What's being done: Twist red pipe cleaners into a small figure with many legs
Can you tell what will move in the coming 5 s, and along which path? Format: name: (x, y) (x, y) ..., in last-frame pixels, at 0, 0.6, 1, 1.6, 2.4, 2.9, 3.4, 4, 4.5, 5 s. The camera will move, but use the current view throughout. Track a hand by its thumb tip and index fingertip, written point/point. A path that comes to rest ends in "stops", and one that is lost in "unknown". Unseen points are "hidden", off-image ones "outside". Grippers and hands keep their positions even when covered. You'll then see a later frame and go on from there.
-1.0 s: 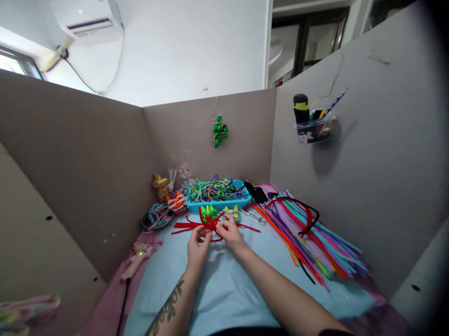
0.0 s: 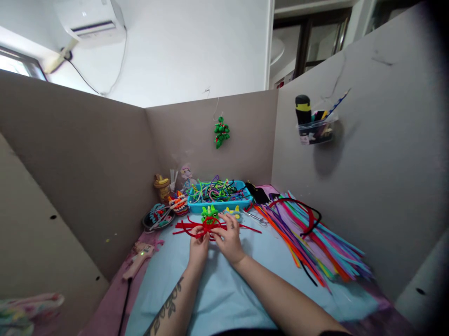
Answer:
red pipe cleaner wheel-shaped figure: (206, 231) (205, 234) (205, 233) (205, 233) (214, 235) (212, 233) (215, 234) (213, 234) stops
right hand: (215, 232)/(211, 232) (214, 233)/(211, 234) (215, 231)/(212, 232) (215, 233)/(212, 236) (218, 231)/(216, 236) (217, 229)/(216, 233) (218, 227)/(221, 234) (216, 232)/(219, 235) (215, 234)/(215, 236) (216, 230)/(220, 236)

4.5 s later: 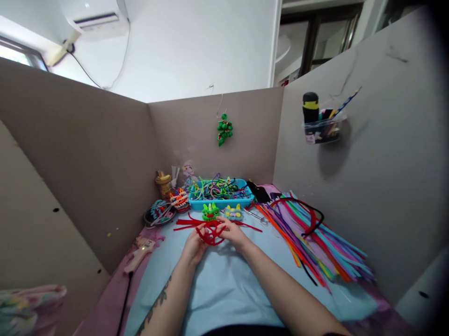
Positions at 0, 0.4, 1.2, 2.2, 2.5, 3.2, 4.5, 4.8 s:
red pipe cleaner wheel-shaped figure: (211, 233) (214, 234) (211, 251) (212, 243) (212, 243) (216, 240) stops
left hand: (207, 229)/(207, 225) (204, 226)/(203, 223) (200, 236)/(204, 231) (203, 246)/(203, 239) (197, 239)/(201, 234) (207, 234)/(213, 229) (214, 230)/(217, 231) (215, 230)/(217, 231)
right hand: (216, 231)/(216, 234) (217, 228)/(221, 233) (223, 232)/(221, 233) (223, 241)/(211, 226) (224, 234)/(216, 230) (218, 224)/(216, 228) (221, 225)/(218, 228) (222, 225)/(219, 228)

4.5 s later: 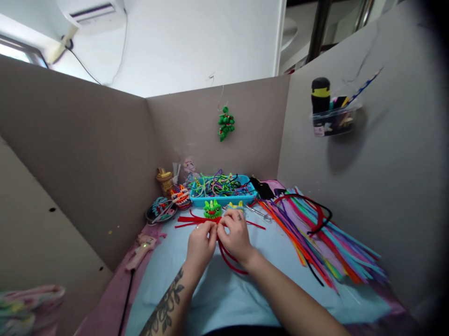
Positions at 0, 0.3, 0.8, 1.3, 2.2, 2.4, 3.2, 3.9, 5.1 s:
single red pipe cleaner: (246, 222) (246, 222) (246, 222) (246, 222) (246, 222) (246, 222) (238, 213) (248, 204) (244, 229)
left hand: (215, 228)/(217, 229) (215, 228)/(218, 230) (211, 224)/(212, 230) (202, 229)/(202, 229) (210, 249)/(206, 229) unknown
right hand: (222, 224)/(219, 226) (223, 223)/(220, 227) (227, 218)/(222, 220) (217, 231)/(215, 231) (223, 251)/(215, 233) (224, 251)/(216, 235) (239, 215)/(235, 214) (245, 210)/(241, 210) (221, 233)/(213, 232)

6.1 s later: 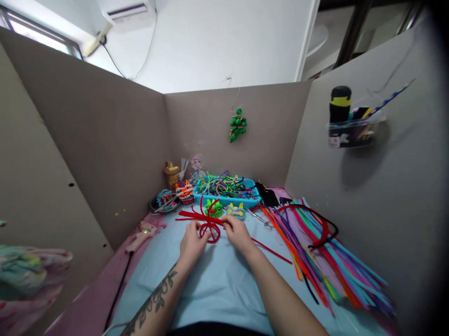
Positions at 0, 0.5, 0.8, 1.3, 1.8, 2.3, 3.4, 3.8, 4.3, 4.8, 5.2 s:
red pipe cleaner wheel-shaped figure: (210, 232) (211, 226) (206, 223) (213, 226) stops
left hand: (208, 232)/(202, 226) (212, 222)/(206, 220) (209, 223)/(206, 225) (211, 222)/(211, 231) (207, 223)/(204, 221) (209, 224)/(205, 215) (210, 225)/(208, 218) (212, 225)/(210, 219) (212, 226)/(210, 220) (211, 225)/(207, 223) (211, 226)/(207, 223)
right hand: (226, 223)/(220, 222) (227, 224)/(222, 224) (229, 222)/(224, 222) (224, 223)/(222, 225) (220, 229)/(218, 232) (218, 229)/(214, 231) (223, 224)/(218, 225) stops

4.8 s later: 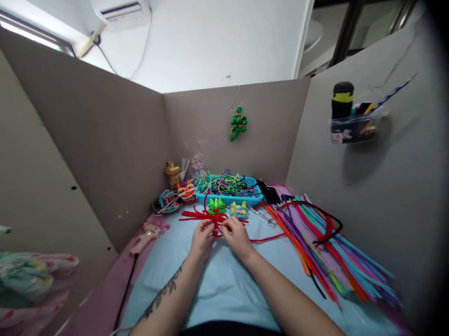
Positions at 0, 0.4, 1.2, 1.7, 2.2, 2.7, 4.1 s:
single red pipe cleaner: (253, 240) (252, 239) (252, 235) (252, 237) (255, 248) (256, 248) (255, 238)

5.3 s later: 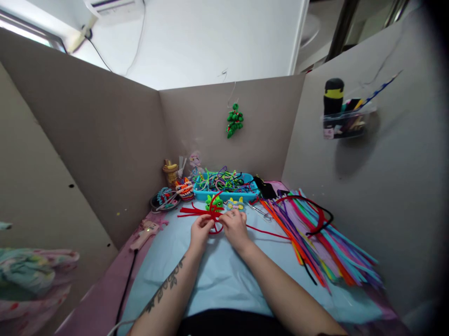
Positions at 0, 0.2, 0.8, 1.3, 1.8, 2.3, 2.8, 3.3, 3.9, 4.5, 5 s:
red pipe cleaner wheel-shaped figure: (215, 223) (216, 224) (212, 220) (209, 219) (213, 222) (216, 222) (216, 223) (206, 215) (198, 214) (208, 219) (212, 221)
single red pipe cleaner: (250, 227) (251, 223) (237, 210) (240, 205) (239, 205) (234, 206) (234, 211) (213, 218) (203, 243) (196, 241) (199, 245)
left hand: (215, 221)/(211, 217) (217, 222)/(213, 218) (208, 218)/(205, 215) (205, 217)/(203, 214) (210, 219)/(207, 215) (213, 221)/(211, 216) (215, 223)/(213, 217) (202, 215)/(198, 213) (196, 214)/(192, 213) (206, 216)/(202, 213) (212, 220)/(209, 216)
right hand: (221, 220)/(219, 222) (223, 218)/(220, 219) (233, 213)/(229, 212) (249, 204)/(244, 202) (238, 205)/(236, 205) (229, 209)/(232, 212) (225, 213)/(231, 217) (219, 221)/(221, 220) (207, 265)/(211, 268) (219, 218)/(216, 218) (218, 219)/(213, 217)

